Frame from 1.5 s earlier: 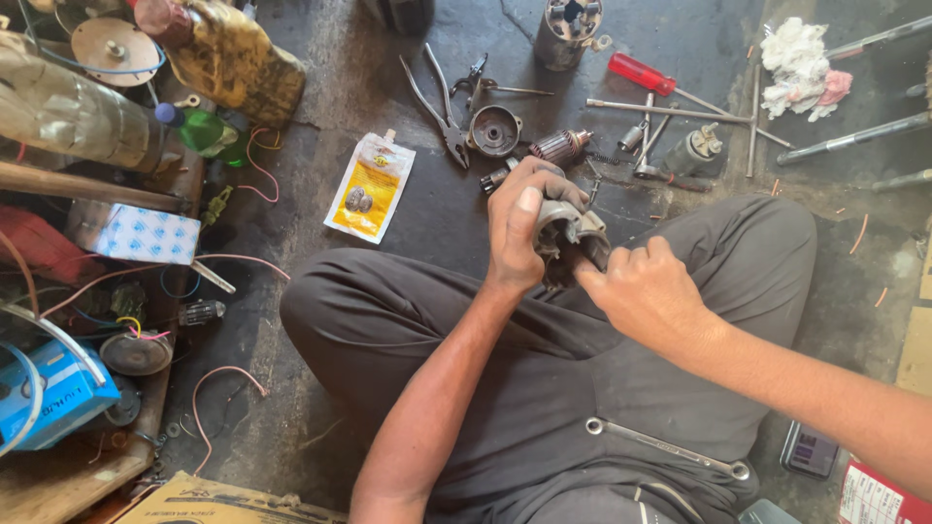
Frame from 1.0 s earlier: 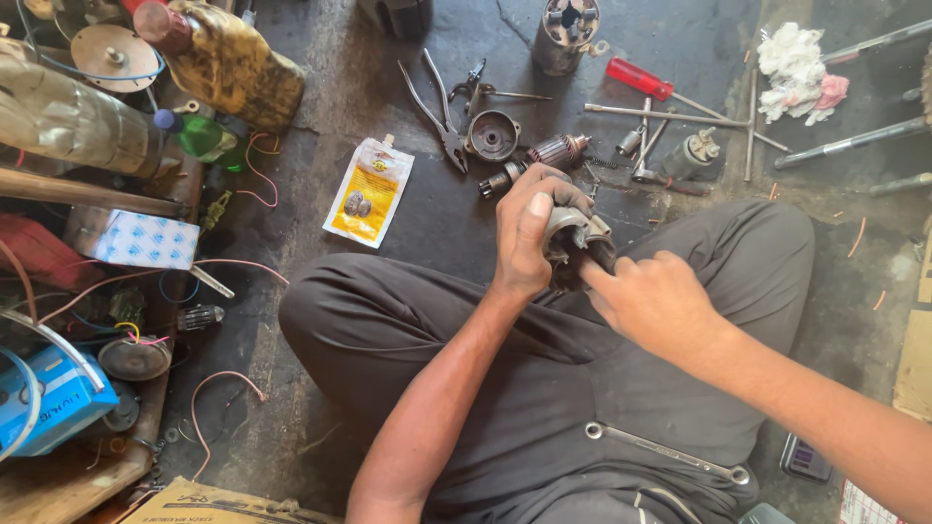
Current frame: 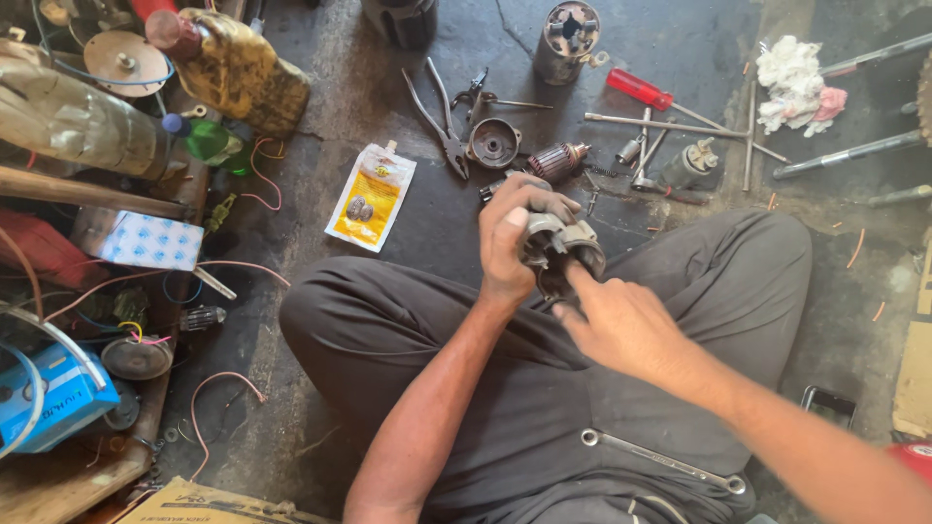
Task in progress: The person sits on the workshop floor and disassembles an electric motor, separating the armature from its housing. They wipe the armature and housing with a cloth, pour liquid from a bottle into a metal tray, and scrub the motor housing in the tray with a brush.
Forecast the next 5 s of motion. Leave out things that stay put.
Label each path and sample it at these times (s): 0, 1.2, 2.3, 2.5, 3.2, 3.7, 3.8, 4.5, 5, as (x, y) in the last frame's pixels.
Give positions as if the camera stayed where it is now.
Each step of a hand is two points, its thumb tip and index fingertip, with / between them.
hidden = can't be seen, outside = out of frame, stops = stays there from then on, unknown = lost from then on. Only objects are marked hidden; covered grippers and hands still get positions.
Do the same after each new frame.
cast aluminium motor housing: (561, 253) (526, 247) (541, 237) (544, 236) (547, 271) (559, 262) (560, 259) (565, 266) (555, 263)
left hand: (517, 215)/(559, 218) (473, 220)/(519, 215) (492, 213)/(531, 208) (492, 195)/(530, 198) (510, 166)/(561, 206) (506, 170)/(562, 207) (500, 170)/(559, 211) (509, 192)/(557, 217) (486, 207)/(544, 223)
right hand: (560, 309)/(566, 262) (513, 328)/(536, 241) (586, 274)/(539, 235) (577, 282)/(540, 236) (587, 301)/(551, 293) (594, 293)/(561, 287) (603, 297)/(567, 274) (599, 296)/(574, 277) (569, 313)/(554, 270)

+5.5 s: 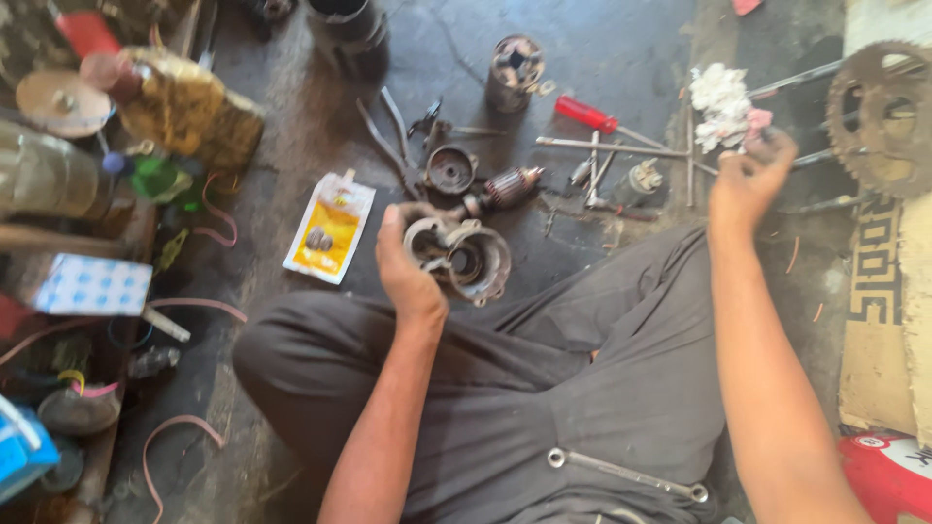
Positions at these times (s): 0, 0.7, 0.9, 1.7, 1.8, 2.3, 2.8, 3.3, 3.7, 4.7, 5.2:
cast aluminium motor housing: (459, 258) (472, 260) (478, 270) (465, 254) (475, 236) (617, 73) (608, 55) (583, 77) stops
motor armature with pinion gear: (504, 188) (504, 188) (504, 188) (504, 188) (504, 188) (504, 188) (504, 188) (504, 188) (500, 184) (467, 255) (458, 290)
white and pink cloth rag: (725, 108) (708, 98) (715, 99) (718, 228) (709, 222) (711, 214) (706, 211) (706, 218) (710, 227) (660, 262) (534, 291)
left hand: (384, 212)/(429, 214) (408, 218)/(450, 222) (408, 230)/(462, 239) (395, 209)/(425, 205) (411, 187)/(438, 184) (593, 5)/(591, 34) (593, 38)/(583, 31) (462, 220)/(445, 195) (514, 214)/(494, 176) (525, 262)/(508, 219) (531, 287)/(513, 240)
right hand: (724, 148)/(769, 119) (712, 107)/(728, 100) (729, 108)/(745, 106) (705, 255)/(720, 237) (702, 247)/(715, 235) (695, 234)/(711, 234) (695, 234)/(706, 232) (708, 235)/(708, 227) (705, 221)/(718, 224) (686, 251)/(690, 227) (552, 312)/(531, 273)

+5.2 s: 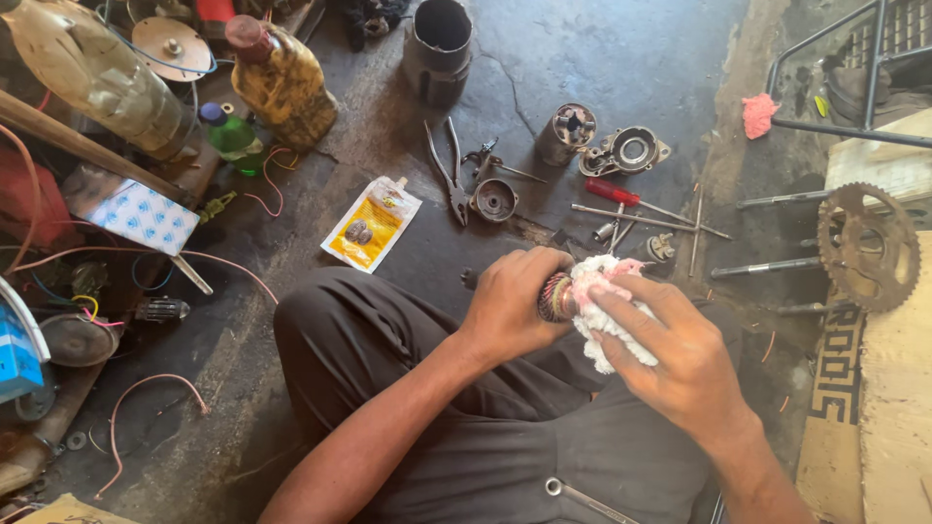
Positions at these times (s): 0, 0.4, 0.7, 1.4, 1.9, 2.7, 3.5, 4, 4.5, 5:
motor armature with pinion gear: (536, 293) (528, 296) (529, 291) (538, 295) (538, 292) (544, 295) (536, 294) (522, 262) (510, 258) (519, 258)
white and pink cloth rag: (612, 306) (600, 325) (604, 347) (605, 367) (588, 366) (575, 378) (579, 382) (644, 370) (572, 256) (572, 256)
left hand: (573, 315)/(569, 268) (557, 325)/(572, 286) (551, 314)/(571, 287) (563, 313)/(579, 284) (576, 311)/(578, 292) (579, 319)/(578, 303) (563, 311)/(568, 286) (529, 254)/(524, 228) (510, 245)/(512, 218) (529, 252)/(532, 237)
right hand: (604, 335)/(600, 293) (594, 349)/(608, 328) (610, 320)/(620, 319) (583, 343)/(607, 307) (580, 337)/(603, 315) (597, 332)/(593, 319) (577, 344)/(588, 313) (629, 399)/(633, 369) (546, 331)/(572, 289) (521, 308)/(544, 271)

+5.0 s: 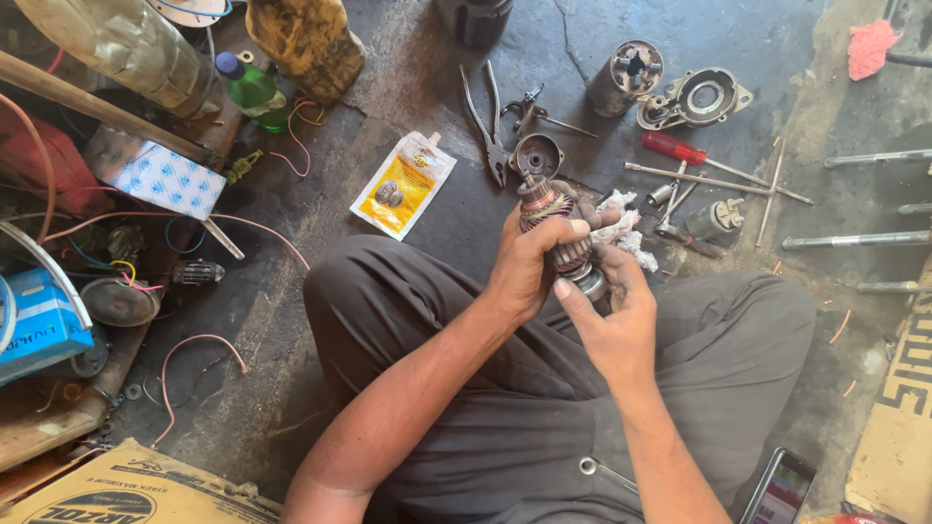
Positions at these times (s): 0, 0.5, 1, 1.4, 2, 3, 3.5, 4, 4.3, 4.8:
motor armature with pinion gear: (561, 237) (563, 238) (562, 240) (563, 240) (554, 239) (548, 240) (558, 242) (547, 239) (533, 237) (532, 236)
left hand: (573, 226)/(577, 208) (580, 232)/(584, 214) (578, 232)/(582, 214) (576, 230)/(578, 210) (561, 221)/(567, 203) (554, 226)/(557, 195) (571, 240)/(572, 201) (555, 226)/(559, 194) (528, 207)/(534, 187) (488, 180)/(537, 201)
right hand: (560, 286)/(588, 244) (564, 278)/(585, 247) (574, 280)/(579, 252) (572, 281)/(579, 245) (551, 271)/(580, 251) (548, 270)/(569, 254) (556, 281)/(572, 253) (550, 289)/(574, 251) (552, 324)/(572, 285) (564, 293)/(588, 283)

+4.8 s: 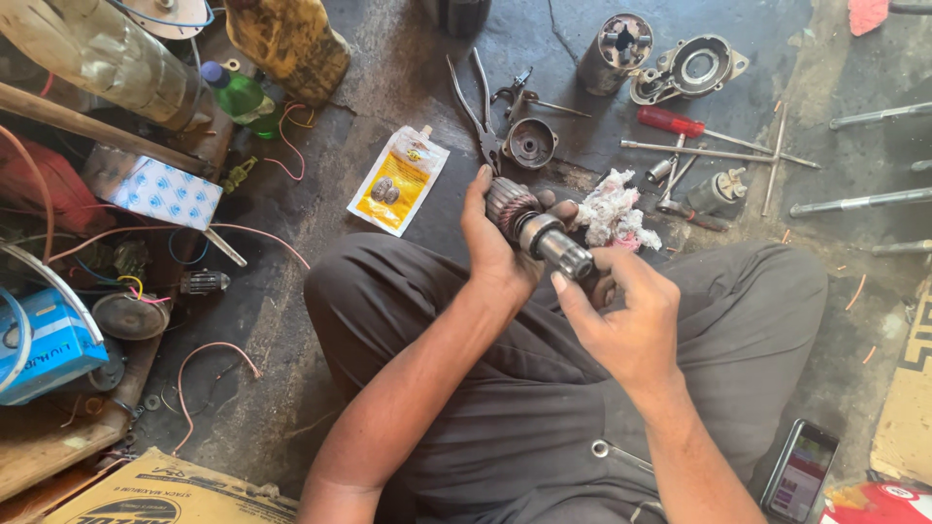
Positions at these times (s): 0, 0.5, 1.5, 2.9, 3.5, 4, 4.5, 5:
motor armature with pinion gear: (527, 221) (517, 216) (515, 212) (520, 214) (529, 222) (521, 221) (496, 210) (465, 196)
white and pink cloth rag: (616, 213) (616, 213) (616, 213) (616, 213) (616, 213) (616, 213) (616, 213) (634, 194)
left hand: (479, 168)/(530, 185) (464, 169)/(522, 190) (461, 165)/(517, 177) (479, 164)/(515, 173) (513, 172)/(524, 172) (493, 169)/(518, 171) (474, 159)/(486, 160) (461, 149)/(448, 146)
right hand: (561, 276)/(585, 264) (533, 256)/(571, 252) (548, 263)/(584, 243) (580, 286)/(591, 274) (557, 306)/(568, 267) (554, 302)/(586, 282) (595, 275)/(608, 247) (642, 221)/(655, 197)

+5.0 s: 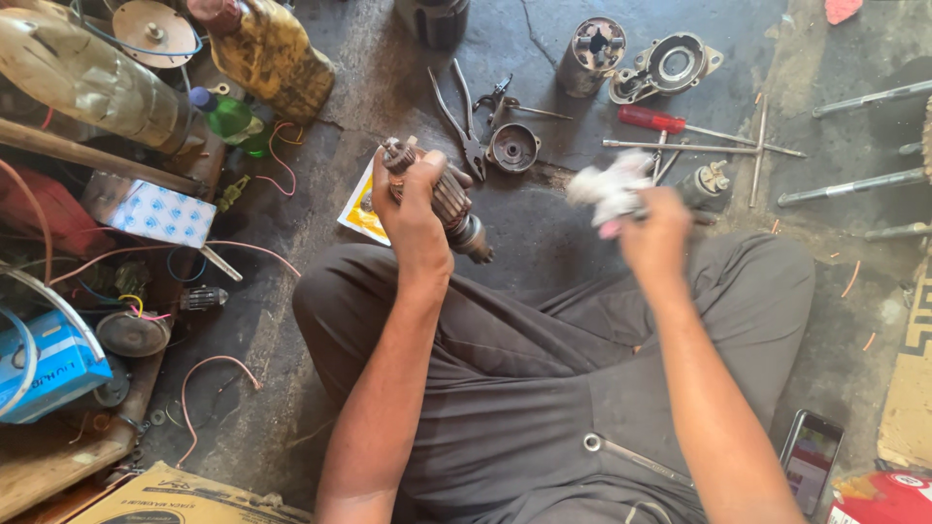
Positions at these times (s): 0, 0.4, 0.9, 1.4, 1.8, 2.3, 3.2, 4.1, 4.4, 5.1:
motor armature with pinion gear: (441, 201) (453, 196) (465, 202) (468, 205) (468, 204) (495, 198) (574, 224) stops
white and pink cloth rag: (613, 191) (819, 146) (784, 113) stops
left hand: (434, 156)/(422, 154) (463, 162)/(444, 160) (450, 160)/(452, 161) (447, 158)/(456, 164) (449, 157)/(457, 163) (527, 181)/(513, 175) (592, 221)/(584, 208) (593, 216)/(584, 211) (594, 221)/(585, 216) (594, 213)/(586, 208)
right hand: (628, 217)/(638, 192) (772, 181)/(833, 154) (624, 188)/(626, 177) (613, 198)/(613, 180) (630, 170)/(625, 161) (601, 218)/(600, 202) (597, 207)/(597, 201) (603, 199)/(591, 190) (606, 213)/(588, 195) (612, 211)/(594, 205)

